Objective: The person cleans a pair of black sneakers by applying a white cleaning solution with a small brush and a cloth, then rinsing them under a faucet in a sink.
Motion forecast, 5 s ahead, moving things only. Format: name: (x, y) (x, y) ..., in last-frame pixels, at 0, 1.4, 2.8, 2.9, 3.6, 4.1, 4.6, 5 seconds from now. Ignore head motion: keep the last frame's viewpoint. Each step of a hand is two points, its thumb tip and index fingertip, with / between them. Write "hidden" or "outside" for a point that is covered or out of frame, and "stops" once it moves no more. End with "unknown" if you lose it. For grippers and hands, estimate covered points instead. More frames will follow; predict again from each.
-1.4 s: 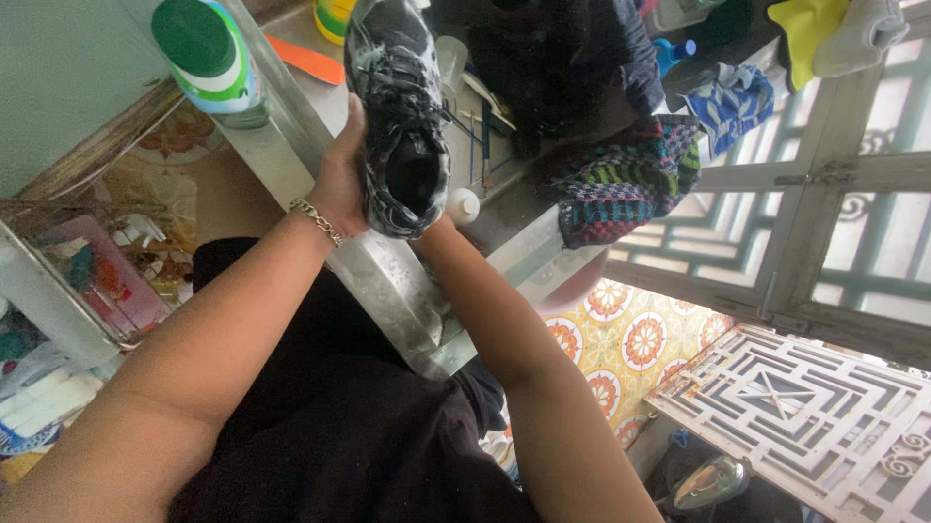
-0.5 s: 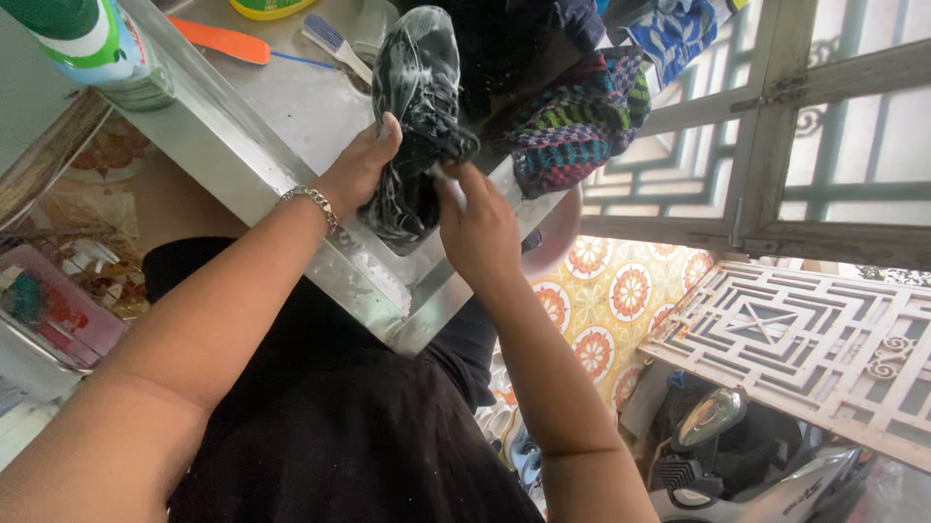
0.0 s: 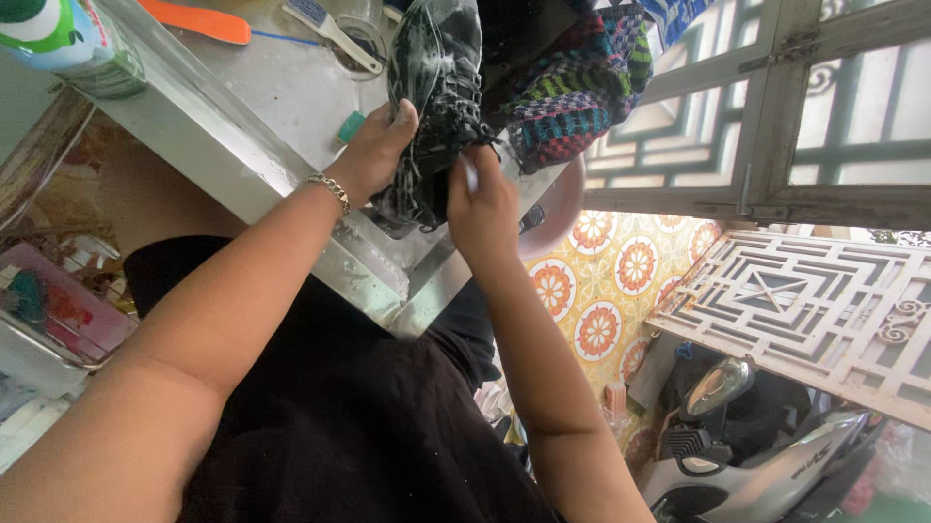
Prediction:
black sneaker: (433, 109) (455, 111) (455, 129) (451, 130) (455, 122) (459, 128) (446, 108) (449, 118)
white scrub brush: (468, 174) (483, 189) (491, 195) (480, 186) (488, 180) (499, 191) (446, 194) (471, 210)
left hand: (413, 103)/(425, 128) (430, 96)/(446, 98) (450, 110)/(451, 122) (446, 106)/(453, 120) (444, 91)/(456, 103) (440, 97)/(452, 113) (421, 78)/(461, 109) (434, 97)/(453, 110)
right hand: (451, 169)/(460, 155) (468, 174)/(462, 173) (474, 187)/(480, 174) (468, 191)/(477, 180) (474, 185)/(481, 166) (485, 175)/(490, 159) (452, 206)/(456, 186) (464, 204)/(470, 189)

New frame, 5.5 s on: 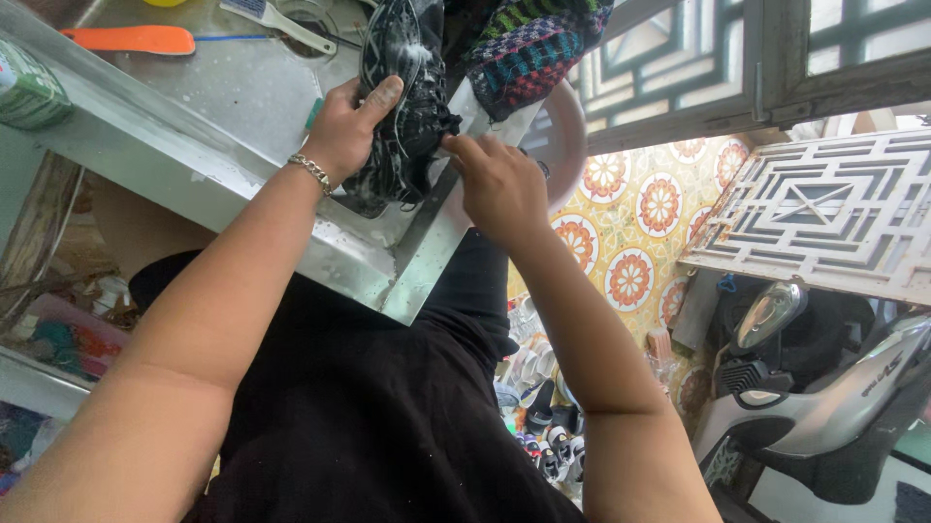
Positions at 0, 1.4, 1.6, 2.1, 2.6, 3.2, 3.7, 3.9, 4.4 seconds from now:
black sneaker: (402, 99) (407, 103) (408, 108) (409, 108) (414, 112) (419, 109) (419, 111) stops
white scrub brush: (441, 164) (424, 168) (443, 167) (419, 187) (420, 203) (424, 212) (409, 212) (408, 199) (413, 206)
left hand: (398, 86)/(403, 96) (399, 91)/(406, 109) (397, 90)/(407, 106) (399, 91)/(407, 106) (405, 106)/(406, 110) stops
right hand: (449, 163)/(444, 147) (436, 185)/(437, 168) (450, 182)/(448, 162) (439, 217)/(438, 192) (443, 215)/(442, 201) (442, 224)/(428, 215) (419, 223)/(403, 225) (435, 210)/(431, 196) (428, 237)/(428, 214)

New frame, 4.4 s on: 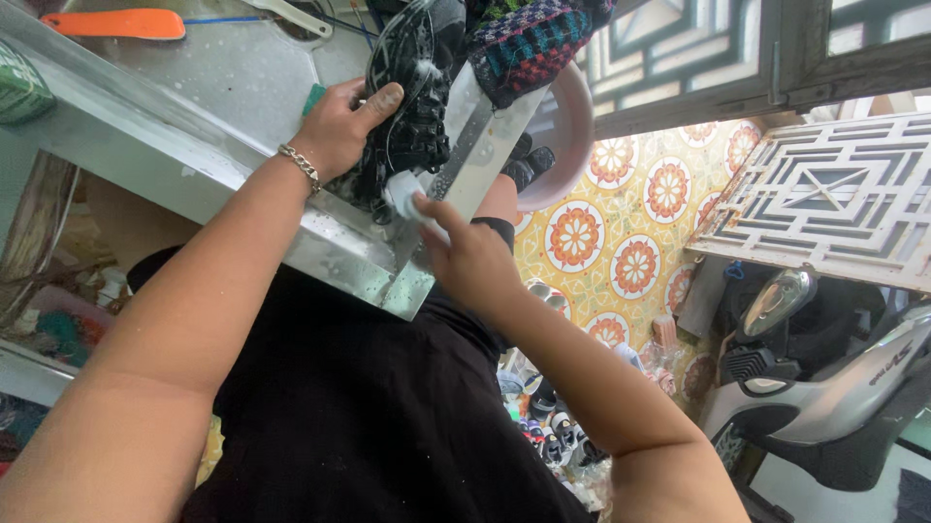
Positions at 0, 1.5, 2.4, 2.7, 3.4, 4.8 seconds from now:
black sneaker: (409, 102) outside (361, 67) (358, 56) (391, 91) (353, 61)
white scrub brush: (410, 199) (347, 142) (415, 150) (395, 144) (441, 166) (386, 177)
left hand: (400, 92)/(403, 99) outside (308, 45)/(369, 62) (315, 42)/(358, 49) (357, 83)/(383, 89) (323, 44)/(373, 57)
right hand: (426, 231)/(425, 208) (369, 157)/(361, 135) (402, 139)/(409, 129) (399, 151)/(403, 145) (416, 154)/(423, 146) (399, 184)/(404, 171)

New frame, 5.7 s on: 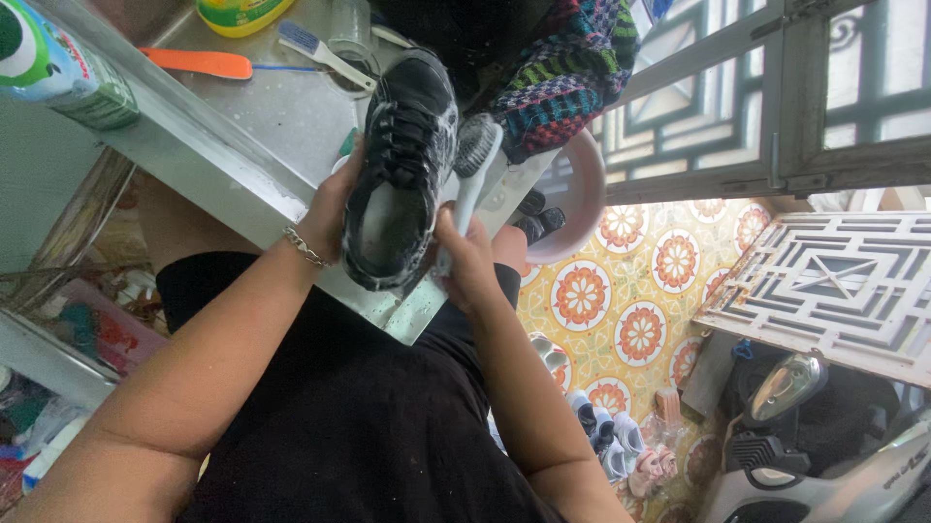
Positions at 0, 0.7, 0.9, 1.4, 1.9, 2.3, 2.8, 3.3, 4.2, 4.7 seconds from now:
black sneaker: (402, 167) (447, 174) (445, 179) (422, 193) (415, 187) (415, 174) (414, 117) (348, 98) stops
white scrub brush: (474, 167) (511, 199) (512, 212) (494, 216) (483, 217) (491, 206) (492, 92) (371, 87) (430, 164) (452, 175)
black insole: (390, 225) hidden hidden hidden hidden hidden (342, 193) (286, 219) (347, 215) (422, 208)
left hand: (350, 132)/(409, 151) (391, 237)/(392, 212) (386, 242)/(395, 209) (388, 251)/(400, 216) (385, 237)/(392, 214) (374, 217)/(381, 188) (345, 171)/(347, 175) (273, 253)/(269, 247) (312, 260)/(308, 215) (409, 276)/(417, 233)
right hand: (443, 212)/(428, 213) (424, 256)/(462, 238) (413, 259)/(449, 228) (412, 269)/(423, 227) (403, 269)/(414, 240) (406, 247)/(446, 242) (428, 156)/(459, 156) (372, 127)/(397, 127) (446, 207)/(438, 151) (456, 192)/(460, 171)

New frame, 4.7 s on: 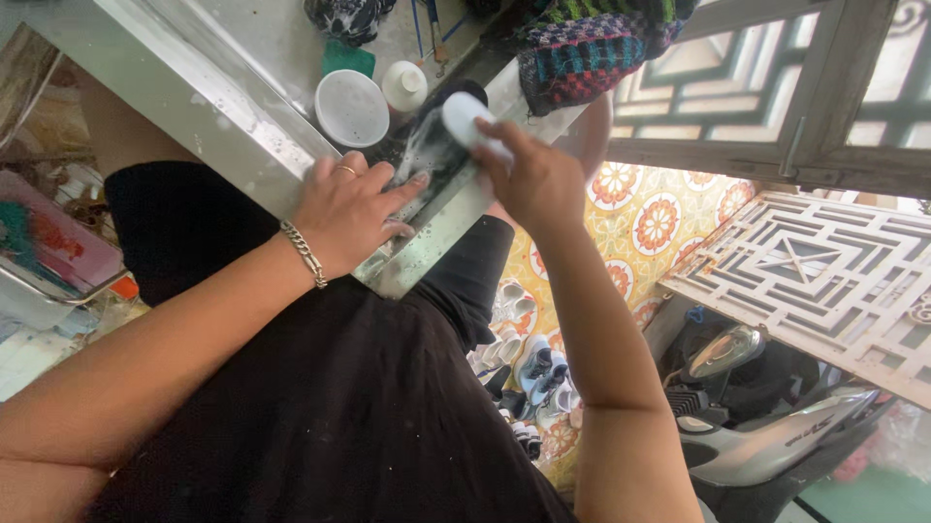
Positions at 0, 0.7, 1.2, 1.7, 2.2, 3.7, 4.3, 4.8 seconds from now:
white scrub brush: (473, 125) (461, 124) (492, 106) (445, 157) (429, 171) (423, 179) (431, 164) (469, 131)
black insole: (429, 157) (424, 161) (433, 155) (432, 158) (442, 146) (446, 147) (447, 140) (430, 154)
left hand: (407, 234)/(420, 185) (407, 233)/(419, 190) (409, 230)/(419, 192) (410, 224)/(390, 170) (408, 219)/(391, 146) (401, 213)/(386, 126) stops
right hand: (475, 146)/(482, 122) (455, 166)/(460, 139) (477, 138)/(487, 116) (462, 177)/(468, 151) (449, 192)/(455, 163) (445, 192)/(452, 162) (451, 180)/(462, 149) (466, 172)/(479, 145)

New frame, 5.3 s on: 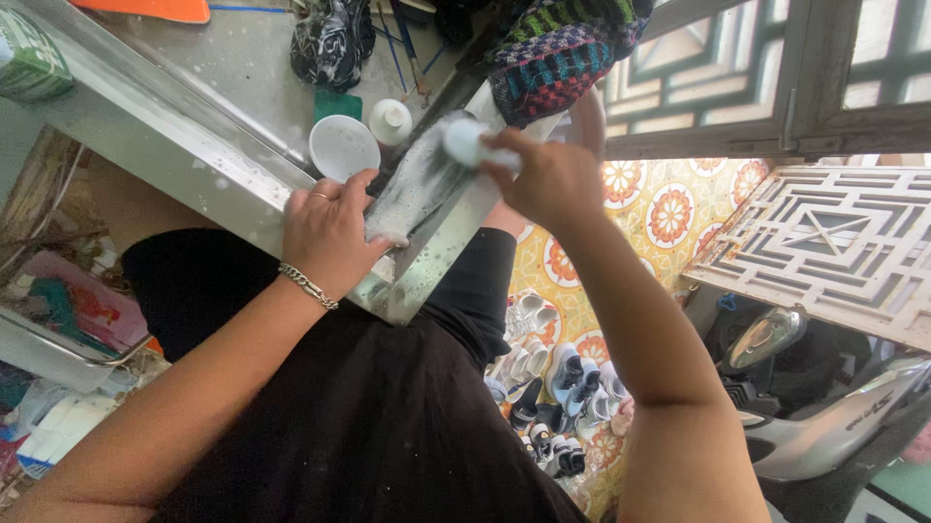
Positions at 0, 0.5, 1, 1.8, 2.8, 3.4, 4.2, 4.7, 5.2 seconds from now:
white scrub brush: (473, 144) (417, 209) (369, 124) hidden hidden hidden hidden hidden hidden
black insole: (417, 182) (426, 172) (260, 40) (352, 32) (321, 45) (316, 13) (317, 13) (300, 51) (309, 22)
left hand: (399, 244)/(370, 171) (394, 245)/(376, 172) (255, 123)/(251, 97) unknown
right hand: (474, 169)/(483, 148) (442, 222)/(446, 194) (396, 160)/(388, 127) (361, 36)/outside (332, 59)/(329, 29) (333, 60)/(336, 33) (310, 80)/(310, 51) (314, 64)/(314, 33) (319, 23)/outside

